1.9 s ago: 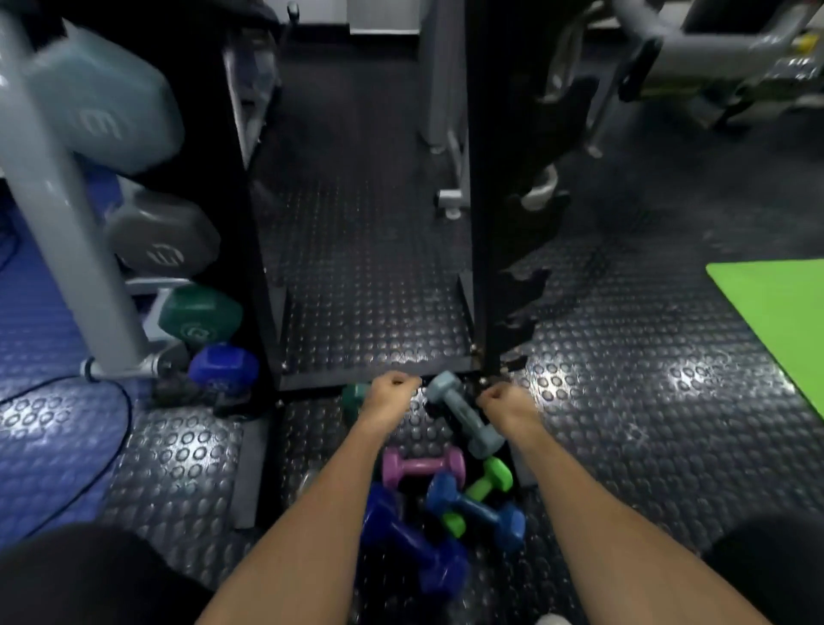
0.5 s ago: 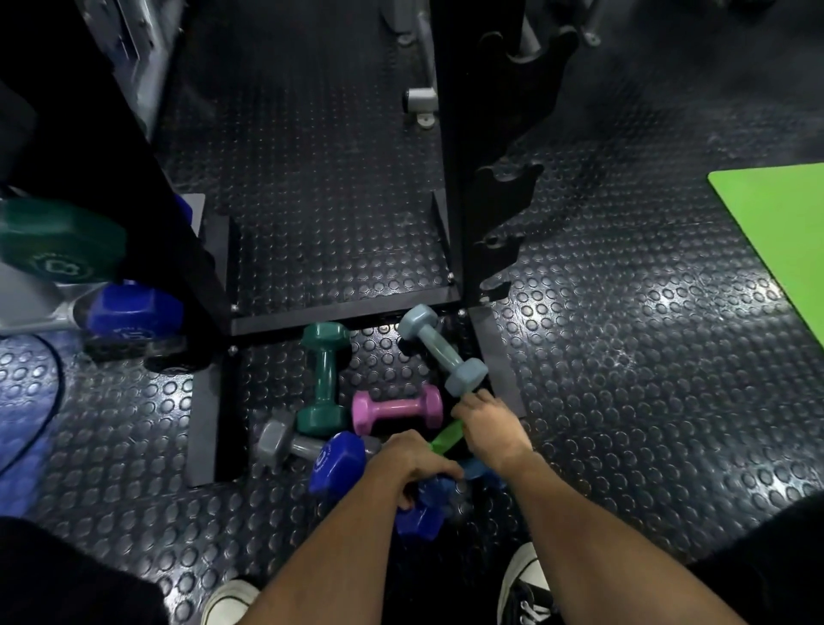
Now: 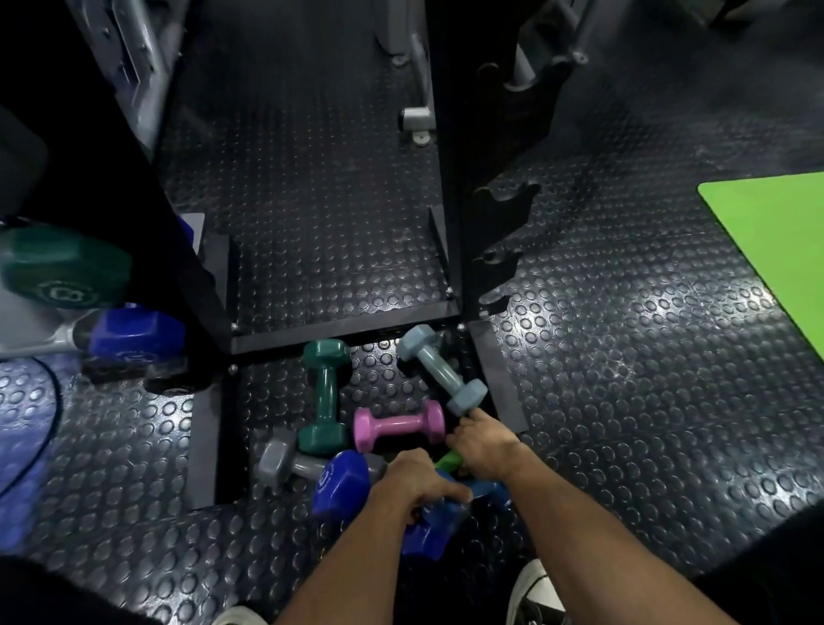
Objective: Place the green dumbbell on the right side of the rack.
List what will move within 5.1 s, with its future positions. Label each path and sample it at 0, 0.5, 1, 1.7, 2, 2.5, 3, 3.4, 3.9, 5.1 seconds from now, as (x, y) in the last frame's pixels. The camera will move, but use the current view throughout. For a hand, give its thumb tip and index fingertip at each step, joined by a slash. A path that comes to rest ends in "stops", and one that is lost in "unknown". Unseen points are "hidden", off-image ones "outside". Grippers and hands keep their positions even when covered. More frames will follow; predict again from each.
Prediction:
bright green dumbbell: (451, 460) (450, 449) (522, 411) (467, 361) (440, 338) (396, 198) hidden hidden hidden hidden
blue dumbbell: (471, 492) (482, 490) (431, 489) stops
left hand: (469, 499)/(437, 478) (460, 494)/(437, 459) (454, 465)/(432, 426) (416, 385)/(415, 394) (436, 319)/(419, 314) (373, 206)/(357, 191) outside unknown
right hand: (461, 459)/(462, 442) (470, 432)/(478, 427) (510, 417)/(524, 399) (455, 369)/(479, 375) (433, 355)/(446, 354) (464, 270)/(448, 207) unknown

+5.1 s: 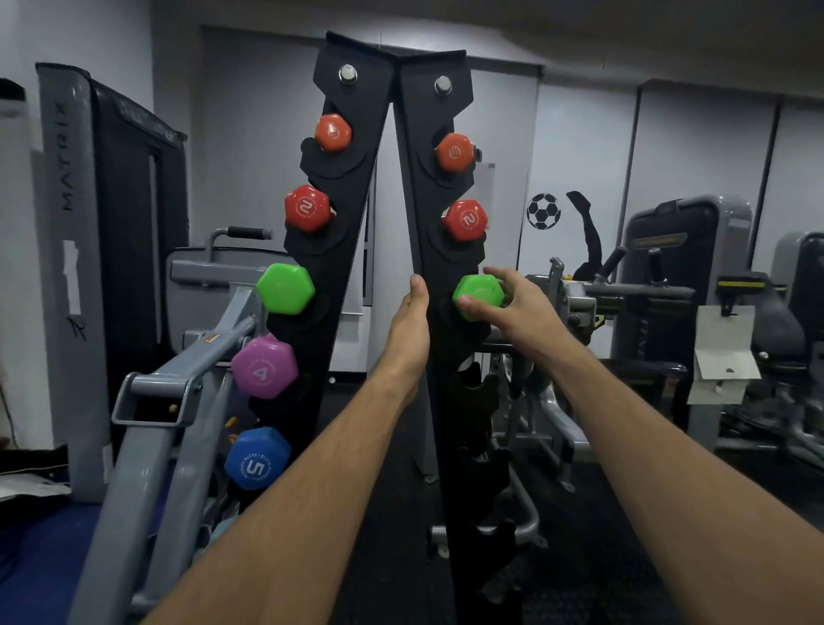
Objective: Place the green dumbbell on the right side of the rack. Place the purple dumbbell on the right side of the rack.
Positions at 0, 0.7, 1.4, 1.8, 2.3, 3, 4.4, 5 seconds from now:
purple dumbbell: outside outside outside outside outside outside (546, 388) (502, 364)
left hand: (418, 276)/(427, 282) (403, 546)/(409, 540) outside outside outside outside (436, 335)/(437, 345) (426, 340)/(443, 342)
right hand: (455, 302)/(480, 271) (485, 594)/(487, 572) outside outside outside outside (545, 417)/(560, 390) (493, 369)/(505, 355)

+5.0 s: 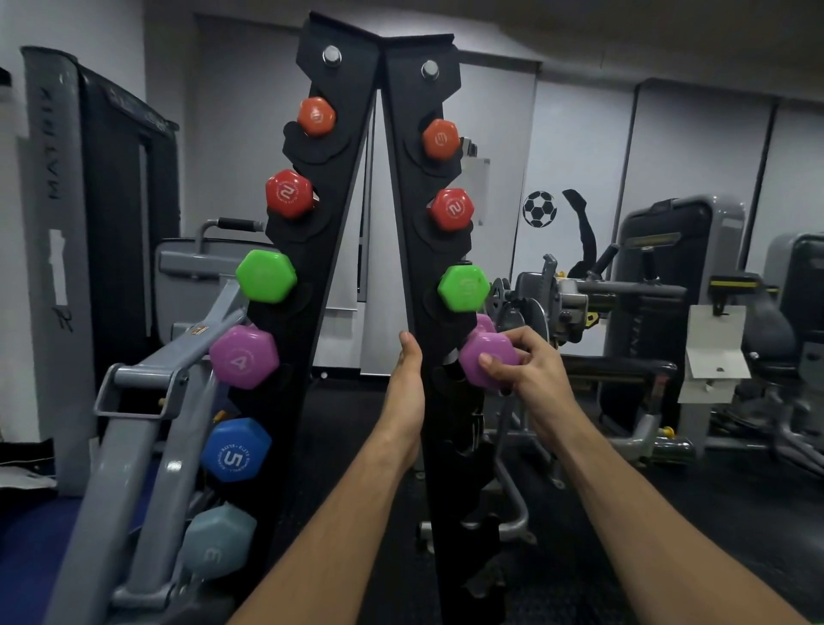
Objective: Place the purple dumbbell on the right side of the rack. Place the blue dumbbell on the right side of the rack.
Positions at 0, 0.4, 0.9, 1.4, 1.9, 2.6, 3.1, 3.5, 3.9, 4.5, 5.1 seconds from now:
purple dumbbell: (487, 356) (475, 359) (472, 364) stops
blue dumbbell: outside outside outside outside outside outside outside outside outside outside (486, 578)
left hand: (410, 330)/(429, 334) (407, 338)/(429, 339) (412, 331)/(425, 338) (415, 335)/(425, 336) (404, 379)/(402, 369) outside outside outside outside outside (450, 530)/(447, 531)
right hand: (478, 361)/(491, 347) (466, 364)/(472, 345) (464, 375)/(476, 354) (459, 377)/(473, 356) (462, 411)/(508, 362) outside outside outside outside outside outside/(507, 572)

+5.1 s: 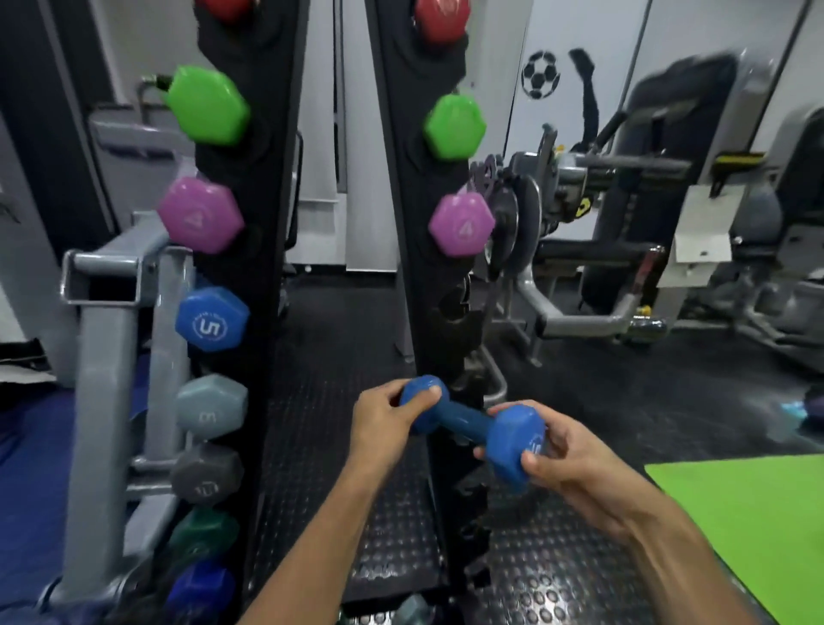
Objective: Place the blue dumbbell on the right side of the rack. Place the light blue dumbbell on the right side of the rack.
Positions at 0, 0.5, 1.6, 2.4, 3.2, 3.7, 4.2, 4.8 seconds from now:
blue dumbbell: (471, 424) (542, 331) (460, 305) stops
light blue dumbbell: (413, 611) (413, 611) (413, 611) (413, 611) (413, 611) outside outside (437, 584)
left hand: (437, 387)/(434, 389) (431, 287)/(437, 291) (387, 274)/(418, 270) (386, 300)/(399, 300) (409, 517)/(404, 529) (423, 583)/(406, 584) (430, 618)/(413, 598) (412, 573)/(398, 566)
right hand: (514, 463)/(492, 417) (548, 379)/(556, 343) (445, 328)/(475, 257) (470, 316)/(513, 274) (449, 574)/(452, 580) outside outside (456, 602)/(477, 597)

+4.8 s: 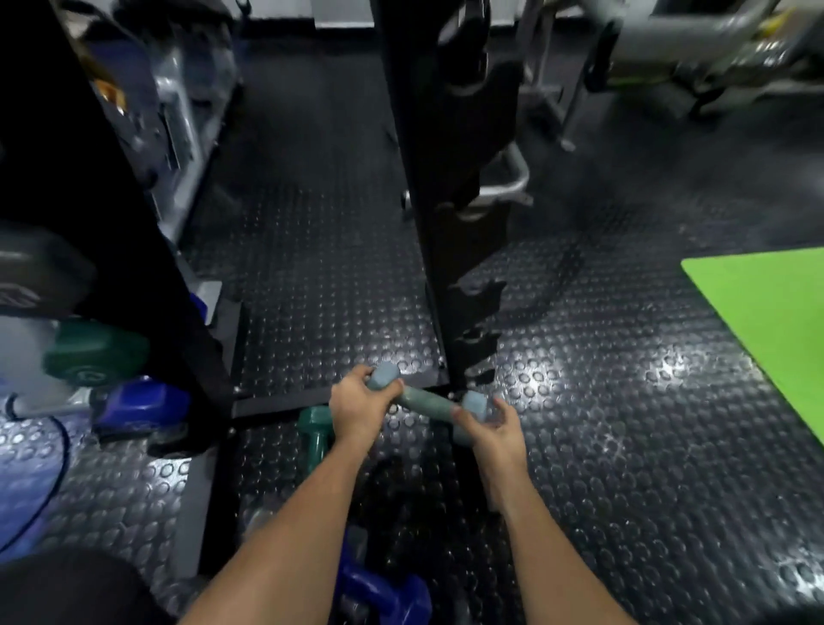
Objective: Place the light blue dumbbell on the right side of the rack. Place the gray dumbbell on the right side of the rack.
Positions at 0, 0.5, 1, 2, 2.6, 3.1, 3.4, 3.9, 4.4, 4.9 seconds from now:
light blue dumbbell: (427, 402) (521, 334) outside (508, 38) (483, 80) stops
gray dumbbell: (264, 519) (264, 519) (264, 519) (264, 519) (264, 519) (264, 519) (264, 519) (264, 519) (296, 555) (299, 546)
dark royal blue dumbbell: (373, 589) (373, 589) (373, 589) (373, 589) (373, 589) (373, 589) (373, 589) (357, 592) (381, 574) (400, 531)
left hand: (402, 383)/(385, 377) (464, 300)/(446, 305) (512, 58)/(492, 84) outside outside (349, 251)/(357, 279) (349, 398)/(327, 407) (276, 493)/(259, 502) (289, 514)/(274, 516) (285, 519)/(271, 517)
right hand: (453, 412)/(478, 404) (615, 410)/(570, 296) outside (488, 117)/outside (473, 131)/outside (506, 339)/(519, 333) (412, 428)/(413, 435) (267, 606)/(293, 530) (355, 552)/(358, 508) (396, 464)/(409, 473)

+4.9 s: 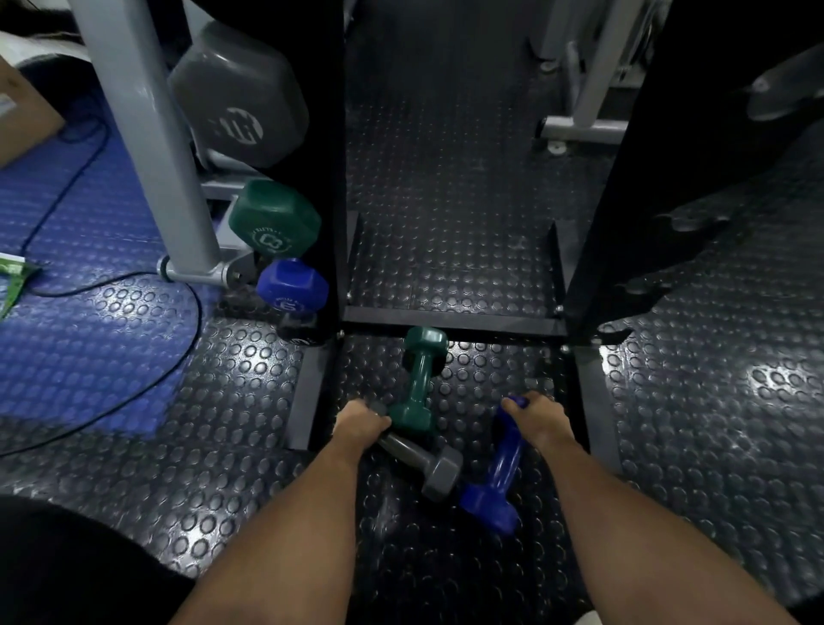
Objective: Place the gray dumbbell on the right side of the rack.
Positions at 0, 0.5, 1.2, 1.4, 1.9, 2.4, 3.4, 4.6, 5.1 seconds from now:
gray dumbbell: (407, 450) (397, 446) (380, 457) (387, 458) (560, 355) (808, 308) outside outside outside
dark royal blue dumbbell: (503, 464) (513, 450) (513, 450) (513, 450) (513, 450) (513, 450) hidden hidden hidden
left hand: (387, 423)/(372, 417) (389, 423)/(373, 420) (348, 408)/(352, 436) (339, 410)/(354, 432) (511, 250)/(521, 276) (726, 199)/(690, 178) outside outside (792, 92)/(821, 128)
right hand: (504, 399)/(513, 412) (412, 450)/(427, 452) (384, 473)/(392, 459) (382, 473)/(392, 455) (524, 319)/(530, 338) (714, 257)/(730, 287) outside (810, 41)/outside (801, 55)/outside

